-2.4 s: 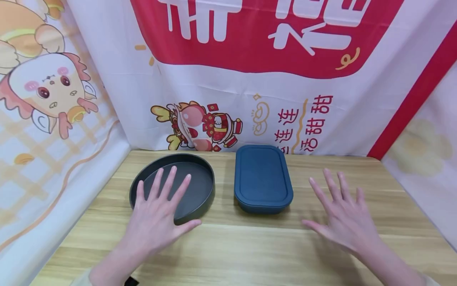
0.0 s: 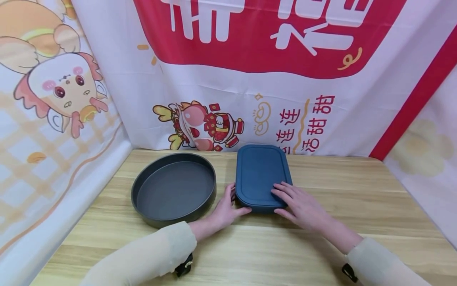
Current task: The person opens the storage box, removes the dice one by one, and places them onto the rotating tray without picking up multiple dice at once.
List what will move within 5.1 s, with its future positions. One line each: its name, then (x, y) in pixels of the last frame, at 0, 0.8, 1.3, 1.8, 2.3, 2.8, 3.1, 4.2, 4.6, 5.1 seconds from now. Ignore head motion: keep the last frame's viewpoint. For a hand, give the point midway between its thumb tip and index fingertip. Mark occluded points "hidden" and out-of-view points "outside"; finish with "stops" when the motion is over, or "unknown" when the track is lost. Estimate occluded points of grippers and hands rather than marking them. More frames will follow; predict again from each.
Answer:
dark blue box lid: (264, 176) (265, 175) (265, 175) (266, 173) (267, 171) (269, 172) (269, 171) (274, 169) (277, 166) (285, 162)
right hand: (269, 200) (270, 205) (270, 205) (271, 200) (275, 196) (278, 197) (282, 196) (287, 191) (293, 182) (301, 176)

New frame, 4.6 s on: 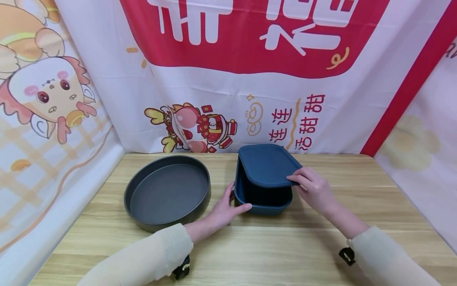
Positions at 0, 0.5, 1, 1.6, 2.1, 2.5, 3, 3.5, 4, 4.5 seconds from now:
dark blue box lid: (270, 165) (277, 161) (292, 162) (310, 166) (315, 165) (321, 166) (339, 168) (346, 174) (338, 181) (331, 188)
right hand: (286, 181) (293, 174) (308, 176) (324, 183) (330, 186) (338, 186) (359, 182) (373, 184) (367, 194) (359, 201)

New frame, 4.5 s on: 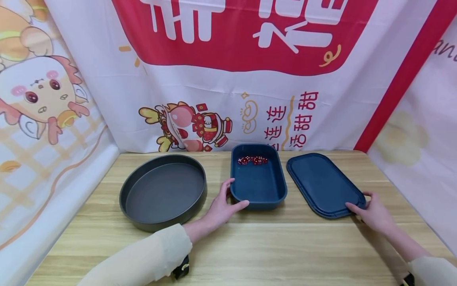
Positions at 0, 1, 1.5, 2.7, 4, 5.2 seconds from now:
left hand: (237, 187) (237, 187) (237, 189) (171, 189) (125, 200) (125, 200)
right hand: (353, 196) (344, 193) (322, 177) (259, 149) (240, 156) (240, 166)

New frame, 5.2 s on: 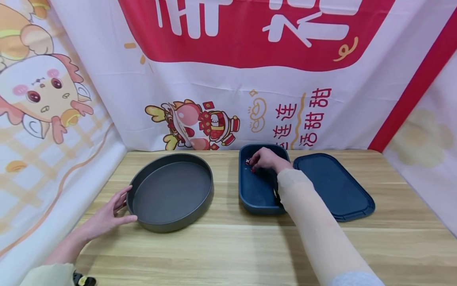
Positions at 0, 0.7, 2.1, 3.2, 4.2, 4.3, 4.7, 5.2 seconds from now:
red die with white pips: (253, 168) (253, 169) (205, 167) (182, 194) stops
right hand: (248, 166) (249, 168) (200, 168) (178, 195) (217, 162) (224, 159) (243, 158) (250, 156)

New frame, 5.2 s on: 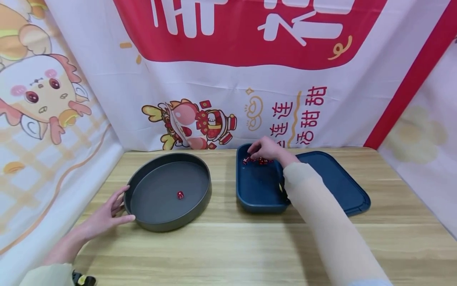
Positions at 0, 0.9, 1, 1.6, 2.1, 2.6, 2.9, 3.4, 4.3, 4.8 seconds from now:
red die with white pips: (245, 161) (246, 163) (246, 164) (247, 164) (248, 158) (230, 157) (214, 165) (195, 175) (186, 188) (187, 189)
right hand: (247, 155) (241, 163) (242, 164) (242, 165) (243, 158) (224, 157) (208, 165) (190, 176) (181, 187) (186, 178)

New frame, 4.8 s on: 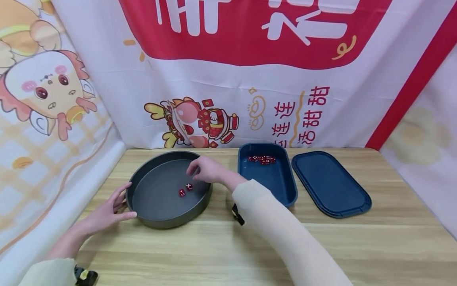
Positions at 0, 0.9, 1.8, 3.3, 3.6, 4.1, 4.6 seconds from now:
red die with white pips: (251, 159) (251, 159) hidden (250, 163) (247, 159) (222, 166) (193, 183)
right hand: (187, 176) (242, 151) (245, 158) (246, 162) (243, 159) (218, 167) (191, 183)

